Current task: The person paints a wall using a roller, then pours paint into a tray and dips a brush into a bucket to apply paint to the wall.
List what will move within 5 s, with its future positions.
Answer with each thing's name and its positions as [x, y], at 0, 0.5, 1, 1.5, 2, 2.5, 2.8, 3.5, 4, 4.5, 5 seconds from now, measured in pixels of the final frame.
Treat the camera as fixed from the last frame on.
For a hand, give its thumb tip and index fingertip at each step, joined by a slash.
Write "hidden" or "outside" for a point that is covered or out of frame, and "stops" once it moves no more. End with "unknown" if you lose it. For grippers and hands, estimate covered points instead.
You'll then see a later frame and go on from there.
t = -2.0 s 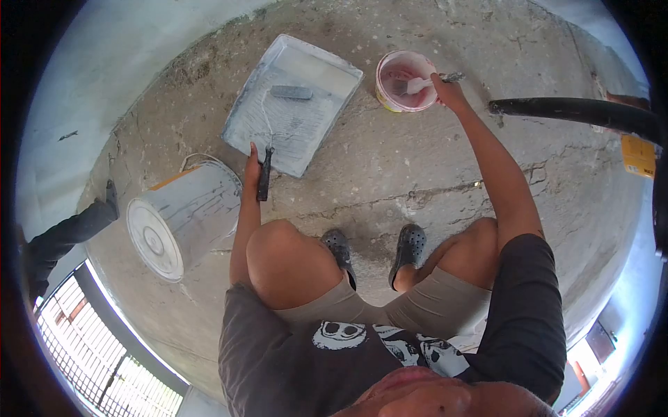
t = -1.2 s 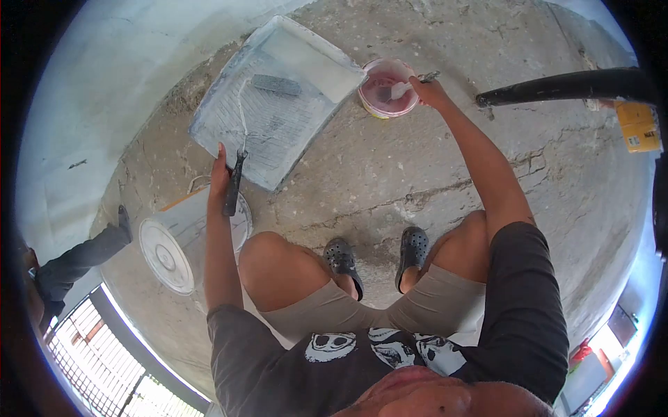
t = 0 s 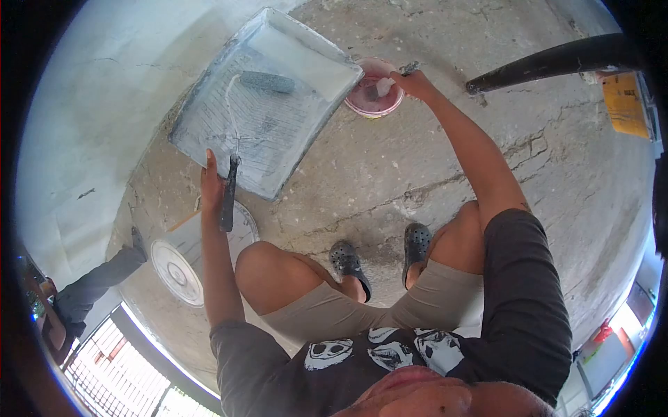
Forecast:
small paint roller with black handle: [237, 141] [235, 140] [230, 140] [277, 109] [285, 104] [281, 100] [274, 88] [287, 101] [288, 101] [292, 100] [293, 96]
left hand: [215, 151]/[226, 158] [207, 150]/[221, 158] [198, 155]/[215, 162] [206, 155]/[217, 149] [211, 149]/[227, 148] [213, 152]/[222, 145] [214, 153]/[220, 146] [215, 156]/[222, 145] [214, 152]/[220, 145] [215, 149]/[217, 140] [217, 148]/[219, 140]
right hand: [391, 76]/[400, 88] [390, 74]/[400, 88] [390, 82]/[404, 91] [418, 19]/[424, 10] [289, 158]/[267, 154] [288, 158]/[277, 156] [288, 144]/[276, 144] [295, 158]/[284, 158] [286, 161]/[279, 159] stops

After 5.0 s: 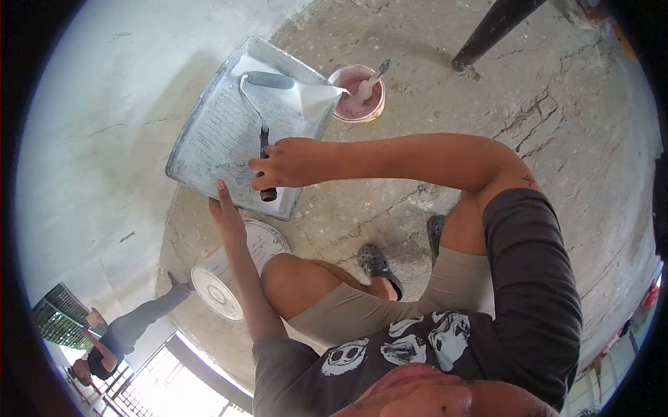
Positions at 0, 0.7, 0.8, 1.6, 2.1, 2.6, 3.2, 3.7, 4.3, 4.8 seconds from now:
grey paint tray: [254, 126] [251, 124] [250, 124] [243, 120] [244, 128] [256, 141] [271, 119] [266, 125] [267, 136] [226, 158]
small paint roller with black handle: [264, 128] [266, 125] [265, 125] [261, 127] [263, 131] [266, 128] [290, 110] [290, 109] [291, 124] [273, 110]
left hand: [218, 183]/[223, 175] [219, 183]/[221, 176] [219, 182]/[221, 175] [224, 186]/[220, 177] [226, 195]/[218, 183] [236, 210]/[224, 206] [252, 197]/[234, 188] [248, 199]/[229, 193] [251, 203]/[230, 196] [214, 204]/[204, 201]
right hand: [274, 180]/[265, 181] [274, 179]/[263, 180] [275, 178]/[263, 179] [275, 179]/[260, 182] [280, 187]/[256, 192] [288, 186]/[246, 179] [308, 166]/[282, 149] [313, 168]/[288, 152] [313, 170]/[290, 152] [309, 133]/[303, 123]

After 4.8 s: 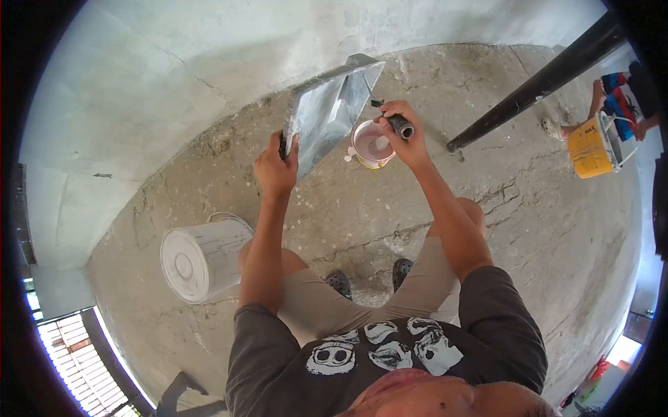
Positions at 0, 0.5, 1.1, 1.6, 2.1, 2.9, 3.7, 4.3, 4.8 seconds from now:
grey paint tray: [328, 113] [309, 106] [304, 98] [301, 94] [302, 100] [311, 91] [317, 82] [311, 82] [330, 82]
small paint roller with black handle: [374, 102] [361, 112] [360, 113] [360, 105] [363, 105] [356, 135] [342, 137] [335, 136] [353, 128]
left hand: [295, 138]/[284, 133] [272, 131]/[268, 135] [266, 124]/[266, 130] [267, 128]/[265, 128] [265, 125]/[265, 131] [275, 121]/[274, 127] [295, 119]/[286, 116] [289, 119]/[280, 118] [298, 119]/[289, 113]
right hand: [385, 124]/[389, 116] [373, 136]/[376, 133] [370, 138]/[374, 135] [367, 133]/[372, 126] [375, 142]/[375, 112] [354, 158]/[355, 161] [341, 165]/[344, 169] [339, 163]/[344, 167] [346, 156]/[351, 160]

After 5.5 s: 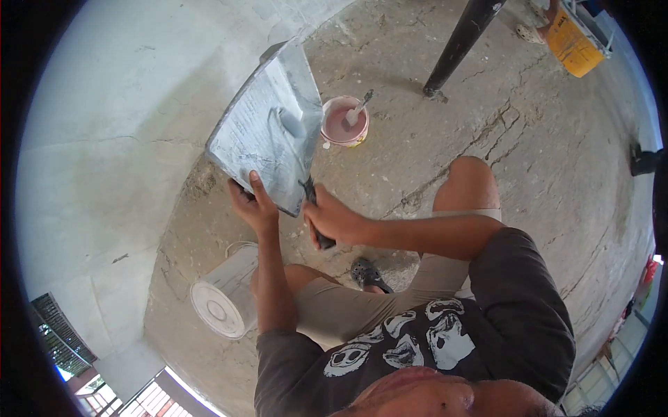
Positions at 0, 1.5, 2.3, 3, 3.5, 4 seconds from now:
grey paint tray: [268, 127] [324, 118] [235, 137] [255, 183] [265, 185] [259, 187]
small paint roller with black handle: [303, 173] [322, 176] [261, 163] [259, 183] [269, 184] [262, 188]
left hand: [252, 173]/[248, 172] [303, 173]/[286, 166] [206, 184]/[212, 174] [246, 222]/[252, 213] [267, 222]/[278, 227] [279, 208]/[274, 215]
right hand: [304, 207]/[312, 207] [306, 203]/[311, 202] [265, 201]/[270, 189] [369, 121]/[374, 129] [360, 122]/[362, 130] [360, 123]/[362, 130]

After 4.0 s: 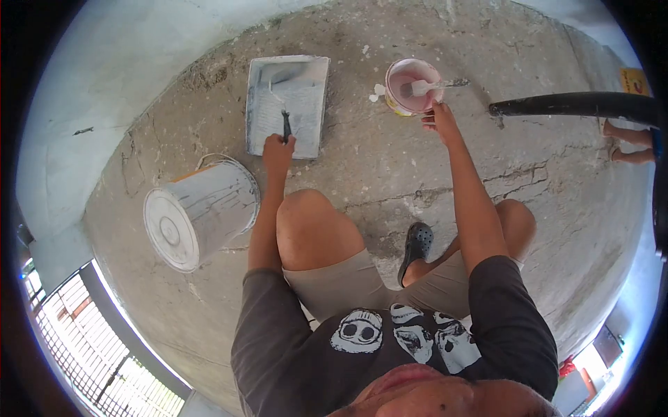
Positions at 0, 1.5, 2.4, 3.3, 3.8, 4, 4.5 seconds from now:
small paint roller with black handle: [283, 106] [284, 148] [284, 148] hidden hidden hidden hidden
left hand: [295, 139]/[283, 143] [252, 165]/[269, 166] unknown

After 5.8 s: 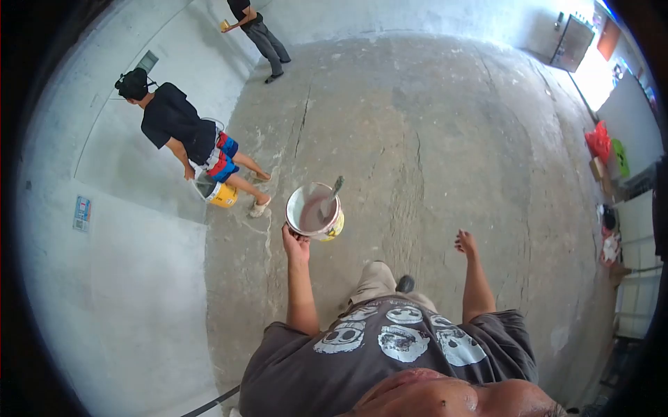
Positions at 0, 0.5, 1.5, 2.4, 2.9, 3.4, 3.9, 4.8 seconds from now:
small pink paint bucket: [314, 212] [341, 115] [371, 20] outside outside outside outside outside
paintbrush: [329, 200] [358, 110] [384, 7] outside outside outside outside outside
left hand: [285, 224]/[293, 227] [318, 121]/[325, 119] [355, 21]/[359, 23] outside outside outside outside outside
right hand: [459, 231]/[457, 237] [469, 191]/[468, 198] [392, 8]/[390, 5] outside outside outside outside outside

